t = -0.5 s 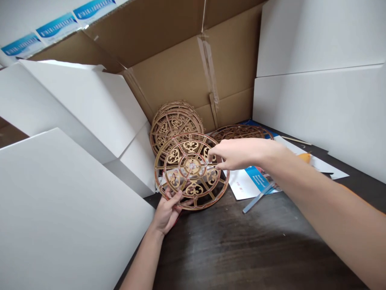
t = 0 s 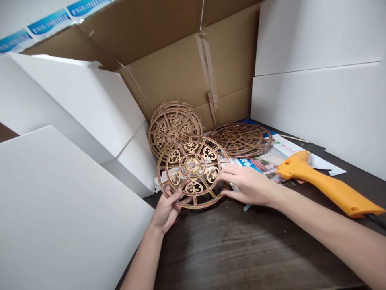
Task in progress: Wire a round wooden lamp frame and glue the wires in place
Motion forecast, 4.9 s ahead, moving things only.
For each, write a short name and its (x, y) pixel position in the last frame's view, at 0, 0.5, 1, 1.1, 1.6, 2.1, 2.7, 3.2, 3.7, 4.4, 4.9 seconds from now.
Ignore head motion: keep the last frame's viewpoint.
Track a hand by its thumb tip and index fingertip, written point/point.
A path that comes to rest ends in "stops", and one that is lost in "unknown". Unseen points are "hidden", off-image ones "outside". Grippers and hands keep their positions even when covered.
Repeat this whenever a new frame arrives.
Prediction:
left hand: (184, 189)/(180, 177) (171, 188)/(163, 187) (202, 195)/(203, 188) (199, 195)/(203, 189) (197, 193)/(203, 189) (195, 193)/(203, 189) (194, 192)/(203, 187) (195, 193)/(204, 188) (196, 192)/(204, 186) (196, 191)/(204, 186) (194, 190)/(201, 187)
right hand: (222, 192)/(219, 186) (223, 189)/(215, 186) (218, 187)/(211, 186) (219, 185)/(210, 185) (218, 188)/(207, 186) (218, 188)/(208, 183) (219, 186)/(209, 175) (220, 187)/(205, 183) (218, 187)/(206, 185) stops

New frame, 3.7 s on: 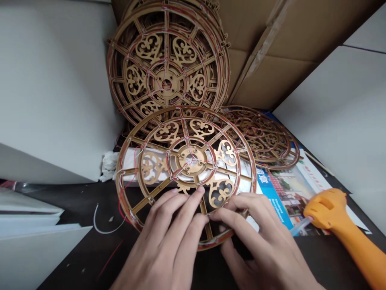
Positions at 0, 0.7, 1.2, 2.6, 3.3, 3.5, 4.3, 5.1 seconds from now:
left hand: (193, 231)/(207, 214) (193, 231)/(206, 214) (189, 228)/(201, 214) (184, 230)/(197, 224) (183, 230)/(199, 221) (179, 231)/(196, 223) (181, 233)/(199, 224) (186, 234)/(198, 226)
right hand: (233, 225)/(213, 216) (232, 225)/(212, 216) (229, 223)/(209, 216) (229, 229)/(207, 218) (228, 228)/(204, 221) (228, 227)/(205, 218) (227, 227)/(203, 218) (229, 229)/(207, 219)

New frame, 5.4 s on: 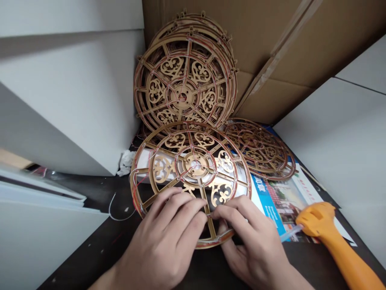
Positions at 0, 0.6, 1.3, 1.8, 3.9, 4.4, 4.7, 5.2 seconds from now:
round wooden lattice lamp frame with red wires: (195, 166) (196, 165) (196, 167) (202, 168) (203, 176) (199, 170) stops
left hand: (198, 224)/(206, 221) (199, 222)/(209, 216) (198, 221)/(210, 215) (186, 224)/(203, 226) unknown
right hand: (229, 226)/(212, 216) (225, 221)/(215, 217) (229, 226)/(212, 220) (241, 234)/(240, 232) (240, 254)/(238, 245) (235, 251)/(236, 243) (239, 252)/(237, 242) (241, 243)/(238, 241)

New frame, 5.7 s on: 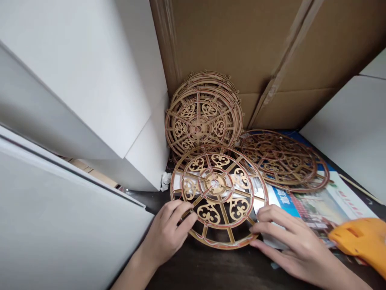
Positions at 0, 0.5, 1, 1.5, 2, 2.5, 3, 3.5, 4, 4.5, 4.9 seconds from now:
left hand: (185, 217)/(196, 215) (182, 213)/(196, 212) (182, 214)/(198, 215) (183, 214)/(196, 216) (185, 214)/(195, 215) (189, 213)/(195, 216) (198, 232)/(203, 224) (223, 244)/(225, 247) (229, 240)/(227, 245) (228, 238)/(227, 246) (220, 240)/(228, 248)
right hand: (255, 236)/(253, 232) (253, 238)/(249, 232) (249, 236)/(248, 230) (253, 243)/(251, 218) (258, 235)/(250, 227) (256, 233)/(248, 225) (249, 235)/(246, 224) (252, 239)/(249, 229) (253, 240)/(249, 229) (251, 239)/(250, 233) (252, 239)/(252, 235)

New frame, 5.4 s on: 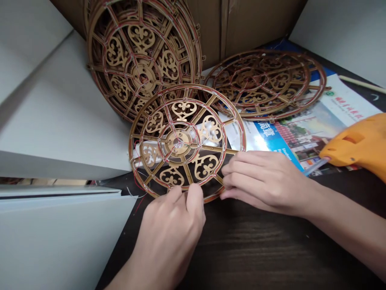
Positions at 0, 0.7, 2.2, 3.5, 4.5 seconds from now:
round wooden lattice lamp frame with red wires: (178, 143) (179, 145) (183, 140) (170, 139) (168, 141)
left hand: (189, 200)/(196, 211) (183, 200)/(191, 207) (189, 197)/(192, 205) (149, 174)/(159, 176) (145, 167)/(154, 172)
right hand: (221, 191)/(226, 184) (221, 195)/(230, 188) (222, 188)/(226, 184) (250, 151)/(246, 154) (210, 195)/(204, 196)

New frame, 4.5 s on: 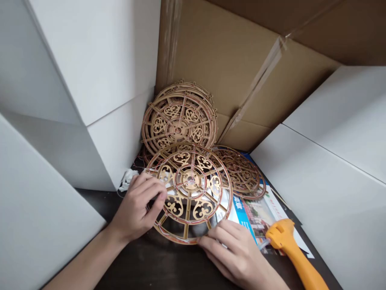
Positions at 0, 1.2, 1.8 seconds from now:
right hand: (208, 240)/(200, 240) (229, 197)/(221, 198) (233, 192)/(225, 195)

